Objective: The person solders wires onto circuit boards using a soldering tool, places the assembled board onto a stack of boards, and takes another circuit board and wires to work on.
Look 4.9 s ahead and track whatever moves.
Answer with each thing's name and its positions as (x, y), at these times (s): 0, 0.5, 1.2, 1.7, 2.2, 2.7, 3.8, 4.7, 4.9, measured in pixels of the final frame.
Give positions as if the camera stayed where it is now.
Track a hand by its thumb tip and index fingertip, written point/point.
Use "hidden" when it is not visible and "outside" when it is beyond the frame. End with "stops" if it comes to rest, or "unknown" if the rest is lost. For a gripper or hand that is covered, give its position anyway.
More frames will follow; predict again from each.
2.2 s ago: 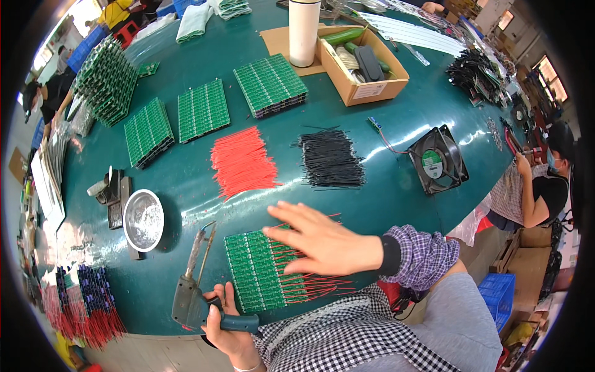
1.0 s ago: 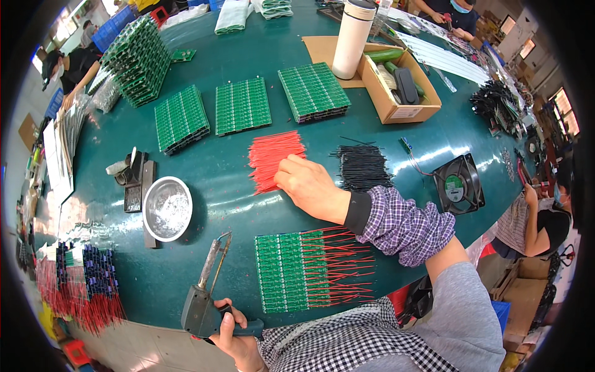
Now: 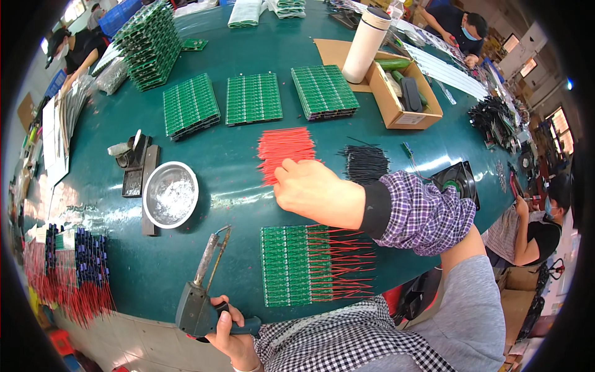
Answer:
dark teal soldering gun: (198, 299) (194, 303) (202, 298) (242, 290) (245, 288) (233, 298) (243, 298) (127, 293) (163, 297)
small bunch of red wires: (275, 181) (271, 182) (288, 220) (289, 235) (289, 235) (287, 236) stops
left hand: (224, 313)/(207, 296) (220, 317)/(205, 299) (227, 317)/(208, 298) (259, 310)/(241, 299) (259, 306)/(246, 301) (246, 313)/(228, 300) (255, 313)/(242, 305) (158, 300)/(143, 291) (189, 307)/(165, 294)
right hand: (298, 198)/(296, 192) (292, 203)/(290, 199) (302, 224)/(296, 219) (302, 241)/(296, 232) (302, 242)/(295, 231) (299, 241)/(296, 233) (301, 247)/(296, 236) stops

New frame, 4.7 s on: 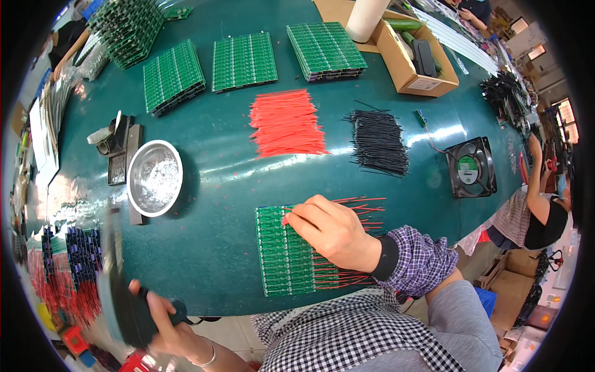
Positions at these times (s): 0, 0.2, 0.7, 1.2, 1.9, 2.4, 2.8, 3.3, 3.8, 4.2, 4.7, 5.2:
dark teal soldering gun: (119, 293) (156, 292) (238, 296) (244, 292) (156, 290) (237, 292) (238, 291) (129, 262) (223, 300) (245, 301) (248, 298) (147, 345)
small bunch of red wires: (286, 220) (287, 222) (288, 230) (288, 229) (287, 227) (287, 227) (287, 226) (287, 226) (289, 230) (289, 234) stops
left hand: (151, 297)/(135, 288) (183, 301)/(158, 288) (246, 314)/(225, 299) (255, 311)/(241, 299) (186, 300)/(162, 287) (251, 310)/(236, 300) (251, 309)/(235, 298) (161, 284)/(141, 274) (244, 315)/(220, 297) (260, 317)/(245, 308) (260, 318)/(248, 309) (180, 328)/(158, 320)
right hand: (300, 228)/(294, 216) (301, 232)/(295, 217) (303, 237)/(296, 224) (304, 236)/(297, 223) (301, 235)/(297, 223) (303, 236)/(296, 222) (301, 233)/(298, 225) (299, 233)/(297, 223) (304, 237)/(297, 224) (303, 242)/(297, 229) (304, 242)/(297, 229) (299, 241)/(296, 233)

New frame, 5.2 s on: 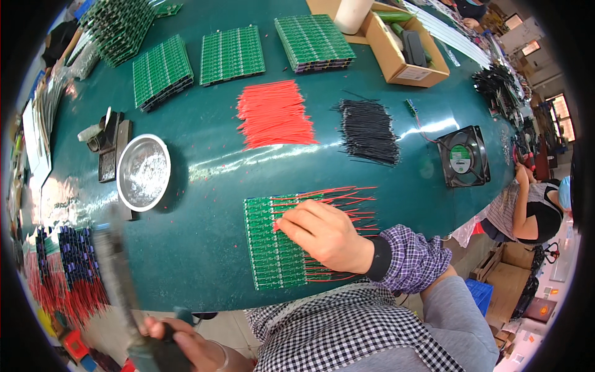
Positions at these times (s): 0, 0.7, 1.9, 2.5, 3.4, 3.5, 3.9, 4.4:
dark teal soldering gun: (139, 339) (228, 298) (231, 296) (236, 296) (230, 303) (230, 303) (233, 304) (239, 301)
small bunch of red wires: (277, 225) (281, 226) (279, 225) (280, 230) (279, 231) (279, 232) (281, 238) (282, 237)
left hand: (173, 322)/(150, 314) (241, 314)/(223, 298) (247, 312)/(229, 296) (251, 311)/(237, 303) (247, 317)/(236, 311) (245, 316)/(232, 306) (248, 319)/(230, 303) (252, 316)/(241, 310)

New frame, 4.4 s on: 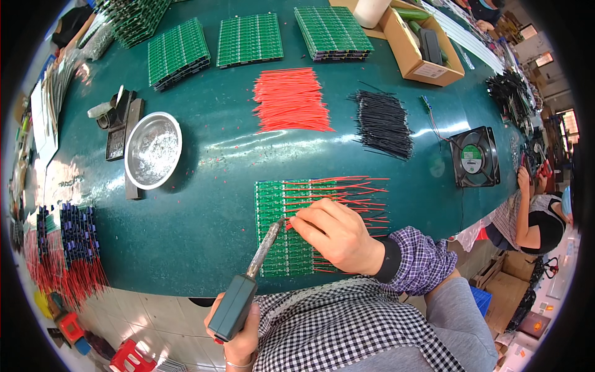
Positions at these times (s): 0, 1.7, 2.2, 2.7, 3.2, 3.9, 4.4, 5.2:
dark teal soldering gun: (241, 290) (239, 297) (235, 302) (241, 301) (238, 304) (237, 306) (243, 304) (236, 310)
small bunch of red wires: (289, 225) (289, 231) (289, 233) (290, 239) (290, 239) (290, 241) stops
left hand: (253, 306)/(242, 299) (253, 311)/(237, 302) (252, 316)/(233, 300) (254, 316)/(243, 307) (253, 316)/(242, 309) (253, 319)/(240, 309) (256, 318)/(242, 309) (250, 321)/(234, 308)
right hand: (306, 234)/(298, 219) (303, 239)/(299, 228) (302, 239)/(299, 230) (306, 246)/(300, 234) (305, 245)/(300, 235) (309, 251)/(299, 238) stops

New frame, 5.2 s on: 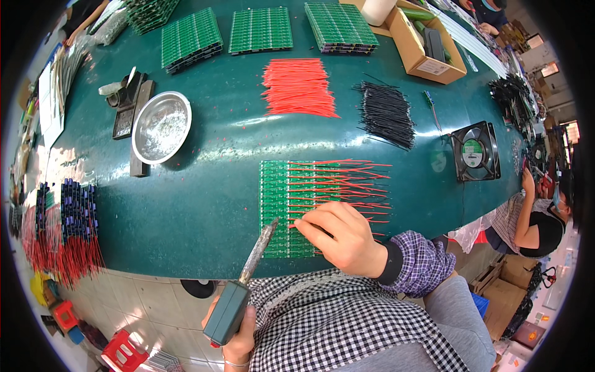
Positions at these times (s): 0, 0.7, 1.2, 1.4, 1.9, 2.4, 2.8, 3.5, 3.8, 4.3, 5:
dark teal soldering gun: (232, 297) (242, 295) (235, 299) (235, 298) (242, 293) (187, 295) (135, 206) (129, 302) (134, 336) (231, 295) (232, 296)
small bunch of red wires: (293, 225) (291, 227) (291, 227) (291, 228) (291, 228) (291, 229) (293, 228) (300, 234) (293, 238) (292, 233) (292, 232)
left hand: (247, 308)/(231, 294) (254, 311)/(243, 304) (251, 312)/(240, 305) (250, 311)/(240, 304) (253, 310)/(242, 301) (207, 303)/(184, 291) (154, 232)/(135, 225) unknown
right hand: (309, 236)/(303, 223) (311, 242)/(301, 228) (309, 241)/(302, 228) (309, 241)/(302, 228) (310, 241)/(301, 229) (310, 240)/(302, 228) (310, 239)/(301, 227) (318, 243)/(310, 234) (312, 251)/(304, 238) (308, 245)/(301, 232) (309, 243)/(301, 232)

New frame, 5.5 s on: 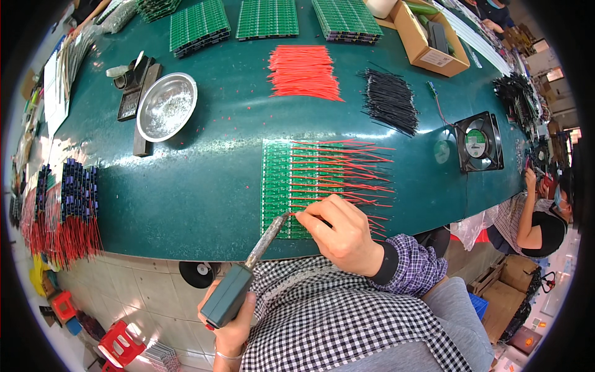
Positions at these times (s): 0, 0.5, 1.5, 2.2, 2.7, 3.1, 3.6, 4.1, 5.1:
dark teal soldering gun: (235, 279) (230, 284) (237, 285) (231, 289) (228, 292) (178, 263) (117, 188) (149, 243) (229, 298)
single red wire: hidden hidden hidden hidden hidden hidden hidden (289, 92) (296, 229)
left hand: (250, 296)/(237, 287) (248, 298)/(236, 289) (251, 300)/(238, 293) (250, 302)/(235, 293) (246, 303)/(233, 295) (203, 276)/(176, 264) (139, 203)/(130, 199) (177, 253)/(158, 244) (249, 310)/(226, 294)

